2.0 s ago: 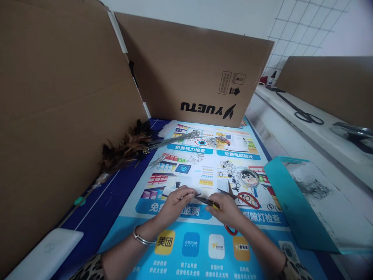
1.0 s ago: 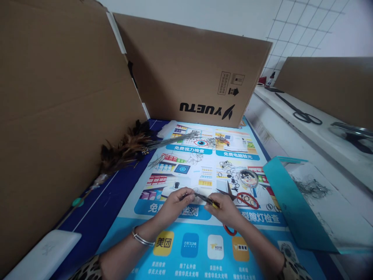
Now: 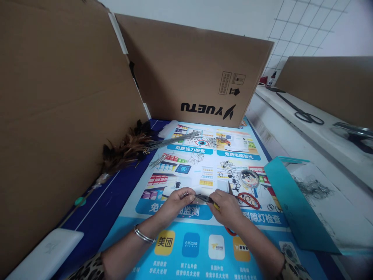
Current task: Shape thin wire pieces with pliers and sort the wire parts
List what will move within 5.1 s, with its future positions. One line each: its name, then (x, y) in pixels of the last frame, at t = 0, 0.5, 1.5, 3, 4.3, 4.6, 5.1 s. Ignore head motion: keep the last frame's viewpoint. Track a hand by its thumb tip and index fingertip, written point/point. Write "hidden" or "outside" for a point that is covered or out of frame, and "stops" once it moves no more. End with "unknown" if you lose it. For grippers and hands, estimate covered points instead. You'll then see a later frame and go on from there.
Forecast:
yellow-handled pliers: (212, 201) (212, 202) (211, 201) (212, 198) (212, 202) (212, 201) (204, 194)
thin wire piece with black ends: (192, 195) (192, 194) (198, 198) (188, 196) (183, 194) (184, 194) (180, 194)
left hand: (195, 196)/(196, 197) (195, 195)/(195, 198) (198, 196)/(199, 200) (185, 188)/(187, 191) (178, 180)/(180, 182) (178, 181)/(181, 182) (174, 178)/(177, 179)
right hand: (210, 203)/(211, 202) (208, 204)/(211, 204) (205, 205)/(207, 208) (211, 202)/(213, 196) (214, 203)/(215, 202) (212, 203)/(214, 200) (204, 197)/(206, 195)

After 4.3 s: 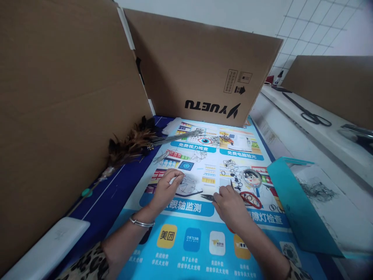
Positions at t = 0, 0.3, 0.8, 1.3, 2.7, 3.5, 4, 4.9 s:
yellow-handled pliers: (214, 199) (214, 198) (207, 192) (214, 192) (213, 193) (212, 194) (215, 191) (212, 194)
thin wire piece with black ends: (186, 191) (187, 190) (183, 190) (186, 190) (188, 191) (189, 191) (190, 191) (198, 192)
left hand: (181, 176)/(184, 178) (181, 177)/(184, 179) (178, 174)/(180, 175) (178, 175)/(181, 176) (184, 178)/(186, 181) (184, 179)/(186, 181) (187, 181)/(188, 184) (195, 191)/(198, 195)
right hand: (216, 201)/(217, 200) (214, 200)/(216, 198) (207, 194)/(209, 192) (214, 194)/(215, 193) (215, 196)/(216, 195) (213, 196)/(214, 196) (216, 193)/(218, 194) (216, 194)/(213, 192)

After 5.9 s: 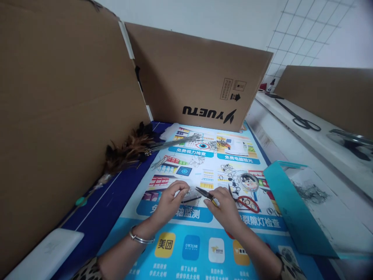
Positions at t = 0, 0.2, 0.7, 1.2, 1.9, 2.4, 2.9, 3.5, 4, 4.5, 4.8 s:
yellow-handled pliers: (210, 197) (209, 198) (209, 199) (211, 196) (212, 194) (210, 195) (217, 190) (212, 195) stops
left hand: (187, 189)/(189, 191) (187, 190)/(190, 191) (188, 190)/(190, 194) (189, 192)/(192, 195) (191, 194)/(193, 200) (193, 195)/(194, 201) (191, 194)/(192, 199) (190, 193)/(191, 197) stops
right hand: (208, 200)/(208, 194) (206, 201)/(206, 196) (206, 202)/(206, 199) (210, 199)/(210, 193) (212, 196)/(211, 191) (211, 198)/(210, 192) (217, 192)/(216, 187) (215, 196)/(213, 193) (214, 198)/(213, 194) stops

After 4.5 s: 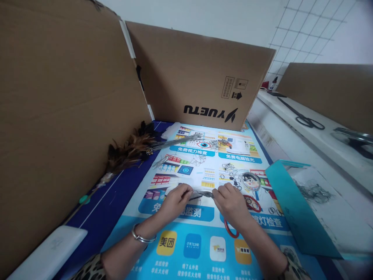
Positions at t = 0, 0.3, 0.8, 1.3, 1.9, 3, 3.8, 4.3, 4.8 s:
left hand: (191, 192)/(192, 195) (191, 192)/(193, 195) (191, 192)/(193, 194) (191, 192)/(193, 193) (192, 192)/(196, 193) (193, 196)/(197, 198) (195, 200)/(197, 203) (196, 201)/(198, 203) (193, 198)/(194, 200)
right hand: (217, 196)/(215, 193) (217, 197)/(214, 195) (216, 197)/(213, 196) (216, 197)/(214, 196) (216, 197)/(214, 196) (218, 196)/(216, 193) (213, 200)/(212, 195) stops

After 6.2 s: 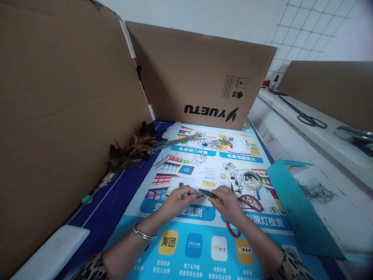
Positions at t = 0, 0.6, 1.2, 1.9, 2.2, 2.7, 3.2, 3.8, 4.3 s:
yellow-handled pliers: (213, 196) (212, 197) (214, 195) (211, 199) (211, 200) (212, 201) (211, 203) stops
right hand: (212, 198)/(210, 194) (210, 200)/(209, 196) (212, 198)/(211, 192) (211, 201)/(210, 198) (211, 203)/(214, 202) (210, 204)/(213, 202) (209, 206)/(212, 205) stops

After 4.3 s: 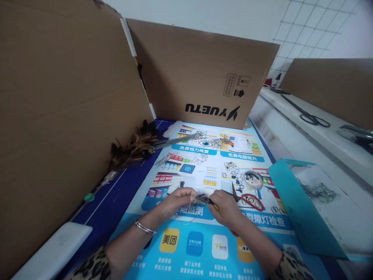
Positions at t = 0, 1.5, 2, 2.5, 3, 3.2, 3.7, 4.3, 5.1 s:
yellow-handled pliers: (212, 202) (212, 201) (212, 200) (212, 201) (218, 196) (218, 197) (216, 197) (215, 198) (215, 200)
right hand: (209, 205)/(211, 204) (210, 203)/(212, 204) (211, 204)/(214, 203) (211, 205)/(213, 202) (217, 200)/(219, 198) (216, 201)/(218, 198) (216, 200)/(218, 199) (215, 200)/(217, 200) (213, 203)/(216, 202)

